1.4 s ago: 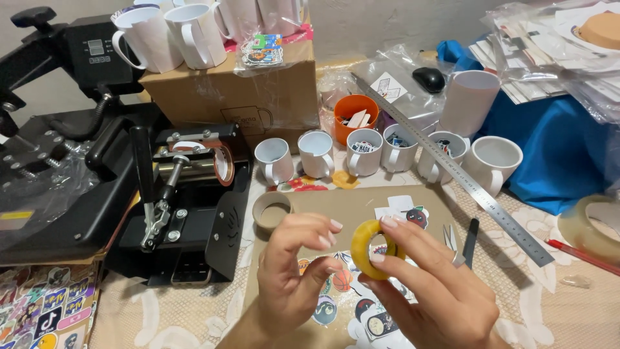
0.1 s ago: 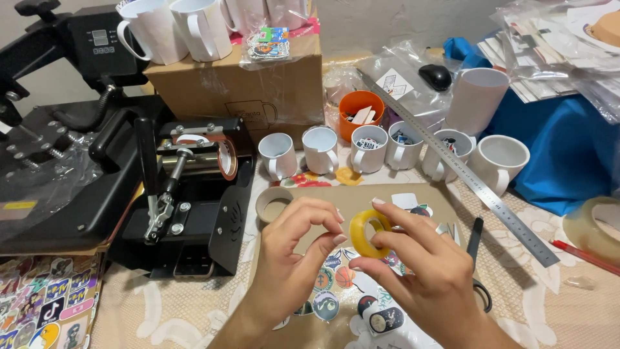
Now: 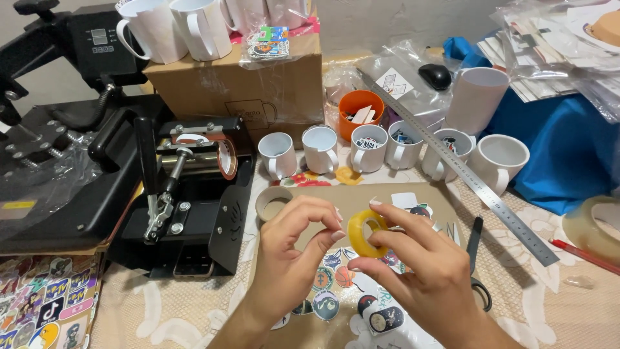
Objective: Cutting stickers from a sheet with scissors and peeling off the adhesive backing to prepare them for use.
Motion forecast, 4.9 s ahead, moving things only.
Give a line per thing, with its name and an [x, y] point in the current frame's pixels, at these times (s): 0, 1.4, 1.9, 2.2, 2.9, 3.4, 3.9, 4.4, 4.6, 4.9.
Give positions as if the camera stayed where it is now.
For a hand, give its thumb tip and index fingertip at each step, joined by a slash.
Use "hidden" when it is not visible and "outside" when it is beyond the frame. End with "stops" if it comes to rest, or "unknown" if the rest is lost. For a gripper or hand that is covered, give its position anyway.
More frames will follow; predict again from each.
small yellow tape roll: [368, 234] [352, 249] [358, 261] [351, 253] [331, 221] [336, 215] [336, 218] [339, 223] stops
black-handled scissors: [471, 285] [456, 269] [477, 275] [453, 284] [393, 229] [398, 224] [390, 226] stops
left hand: [341, 228]/[337, 232] [345, 232]/[354, 221] [329, 251]/[358, 249] [341, 229]/[347, 234] [325, 195]/[327, 204] [334, 193]/[337, 197] [339, 198]/[336, 201] [343, 205]/[340, 208] [342, 205]/[342, 209] [342, 203]/[344, 203]
right hand: [351, 264]/[374, 245] [454, 291]/[467, 271] [474, 302]/[476, 271] [451, 311]/[443, 277] [395, 260]/[405, 243] [399, 259]/[406, 230] [389, 262]/[399, 231] [388, 260]/[401, 240] [389, 257]/[399, 239] [392, 256]/[399, 235]

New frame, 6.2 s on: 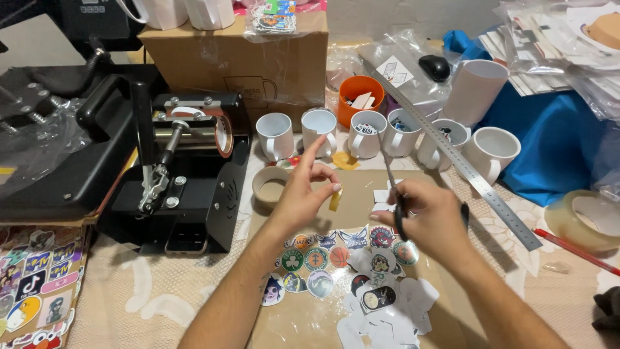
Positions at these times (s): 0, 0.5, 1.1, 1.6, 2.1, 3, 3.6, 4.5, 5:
small yellow tape roll: [335, 200] [346, 199] [337, 212] [339, 217] [338, 226] [308, 325] stops
black-handled scissors: [395, 194] [376, 199] [389, 217] [409, 229] [413, 223] [449, 213] stops
left hand: [335, 188]/[323, 135] [339, 178]/[310, 130] [331, 178]/[305, 138] [341, 186]/[321, 139] [343, 186]/[323, 137] [350, 214]/[333, 167] [360, 239]/[353, 186] [361, 229]/[334, 172] [339, 214]/[310, 157]
right hand: [374, 221]/[385, 205] [337, 213]/[355, 215] [363, 243]/[372, 224] [399, 269]/[402, 256] [396, 260]/[400, 245] unknown

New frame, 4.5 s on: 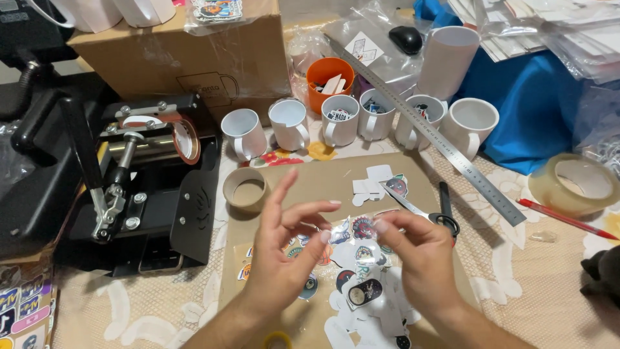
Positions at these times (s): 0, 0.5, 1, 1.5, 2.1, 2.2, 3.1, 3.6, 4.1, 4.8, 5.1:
rectangular sticker with dark figure print: [366, 186] [361, 188] [377, 192] [383, 288] [342, 248] [343, 249] [341, 250] [337, 242] [334, 239] [342, 243] [363, 291]
left hand: [327, 232]/[295, 172] [303, 218]/[267, 159] [324, 232]/[280, 165] [372, 320]/[336, 293] [322, 250]/[294, 189] [324, 251]/[298, 189] [331, 261]/[343, 232] [319, 243]/[298, 193] [316, 238]/[294, 195] [325, 252]/[301, 194] [339, 285]/[339, 216]
right hand: [375, 224]/[372, 219] [368, 201]/[362, 165] [371, 200]/[392, 191] [422, 333]/[430, 338] [354, 274]/[362, 280] [354, 272]/[362, 278] [355, 250]/[364, 258] [372, 222]/[382, 255] [357, 242]/[356, 257] [369, 236]/[359, 252] [367, 230]/[357, 213]

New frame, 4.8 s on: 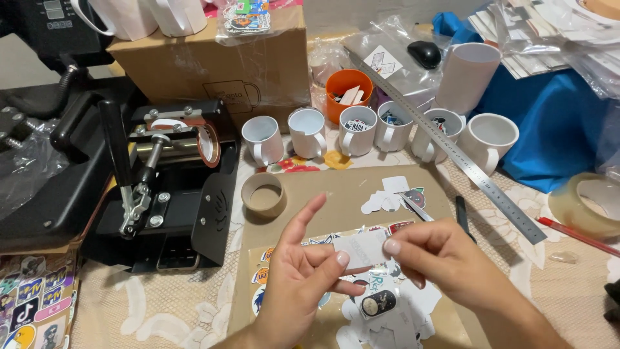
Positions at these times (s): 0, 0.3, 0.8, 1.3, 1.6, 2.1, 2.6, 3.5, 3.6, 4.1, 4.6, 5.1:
rectangular sticker with dark figure print: [362, 249] [383, 297] [385, 294] [378, 312] [376, 320] stops
TV color bars sticker: [395, 184] [395, 184] [395, 184] [395, 184] [396, 186] [388, 212] [349, 238] [355, 236] [357, 238] [360, 244] [349, 240] [406, 308]
left hand: [348, 257]/[323, 198] [361, 290]/[361, 222] [367, 285]/[358, 214] [372, 309]/[378, 287] [368, 287]/[369, 263] [341, 241]/[348, 240] [341, 244]/[354, 234] [348, 253]/[366, 228] [352, 258]/[366, 230] [353, 270]/[363, 241] [350, 241]/[355, 226] [320, 311]/[331, 286]
right hand: [389, 244]/[377, 259] [387, 238]/[377, 220] [396, 231]/[393, 229] [411, 194]/[398, 166] [400, 193]/[391, 160] [413, 238]/[412, 225] [379, 250]/[395, 212] [365, 244]/[366, 239] [363, 247]/[366, 241] [361, 249]/[383, 216] [366, 230]/[369, 236] [409, 293]/[415, 303]

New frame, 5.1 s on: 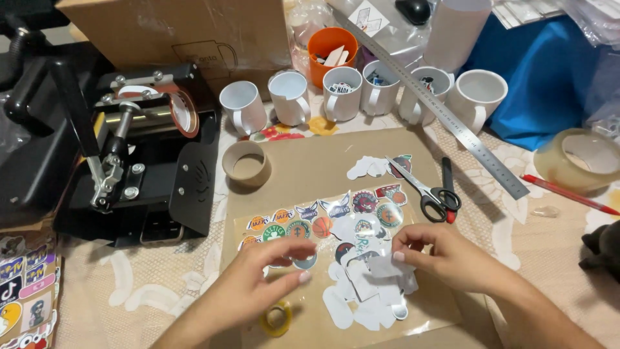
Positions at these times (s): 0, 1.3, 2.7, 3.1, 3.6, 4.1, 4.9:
small yellow tape roll: [276, 319] [353, 249] [362, 208] [363, 206] [365, 195] [373, 191] [374, 195]
black-handled scissors: [427, 195] [442, 173] [431, 210] [432, 206] [434, 203] [438, 216] [433, 201]
TV color bars sticker: [387, 266] [385, 280] hidden hidden hidden hidden hidden
left hand: [303, 273]/[315, 249] [350, 272]/[341, 217] [334, 202]/[341, 187] [335, 201]/[342, 185] [361, 214]/[351, 196] [357, 216]/[351, 203] [343, 212]/[348, 215]
right hand: [393, 253]/[399, 262] [434, 188]/[432, 178] [387, 216]/[371, 215] [386, 214]/[369, 215] [383, 212]/[372, 205] [374, 230]/[379, 208] [374, 228]/[379, 210]

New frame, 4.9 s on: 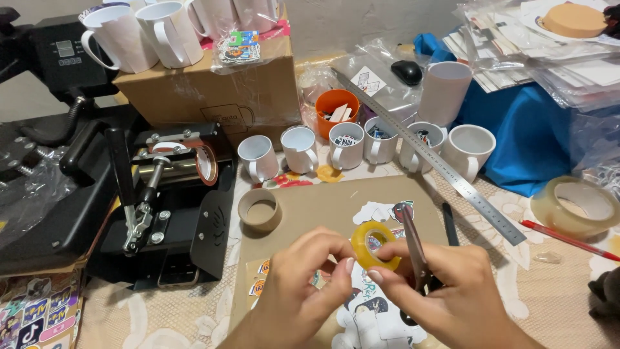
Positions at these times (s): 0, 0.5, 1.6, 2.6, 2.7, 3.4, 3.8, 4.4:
small yellow tape roll: [375, 245] [363, 265] [356, 272] [334, 254] [338, 255] [307, 241] [299, 241] hidden
black-handled scissors: [417, 257] [407, 250] [398, 252] [375, 260] [378, 250] [371, 231] [389, 207] [395, 293]
left hand: [348, 261]/[353, 264] [348, 263]/[374, 257] [350, 269]/[361, 270] [319, 220]/[320, 222] [317, 222]/[320, 223] [283, 200]/[293, 198] [284, 216]/[305, 207] [314, 254]/[327, 248]
right hand: [377, 276]/[381, 259] [371, 270]/[381, 277] [361, 271]/[368, 280] [353, 260]/[350, 262] [358, 254]/[352, 259] [354, 226]/[340, 210] [385, 243]/[361, 198] [385, 324]/[398, 310]

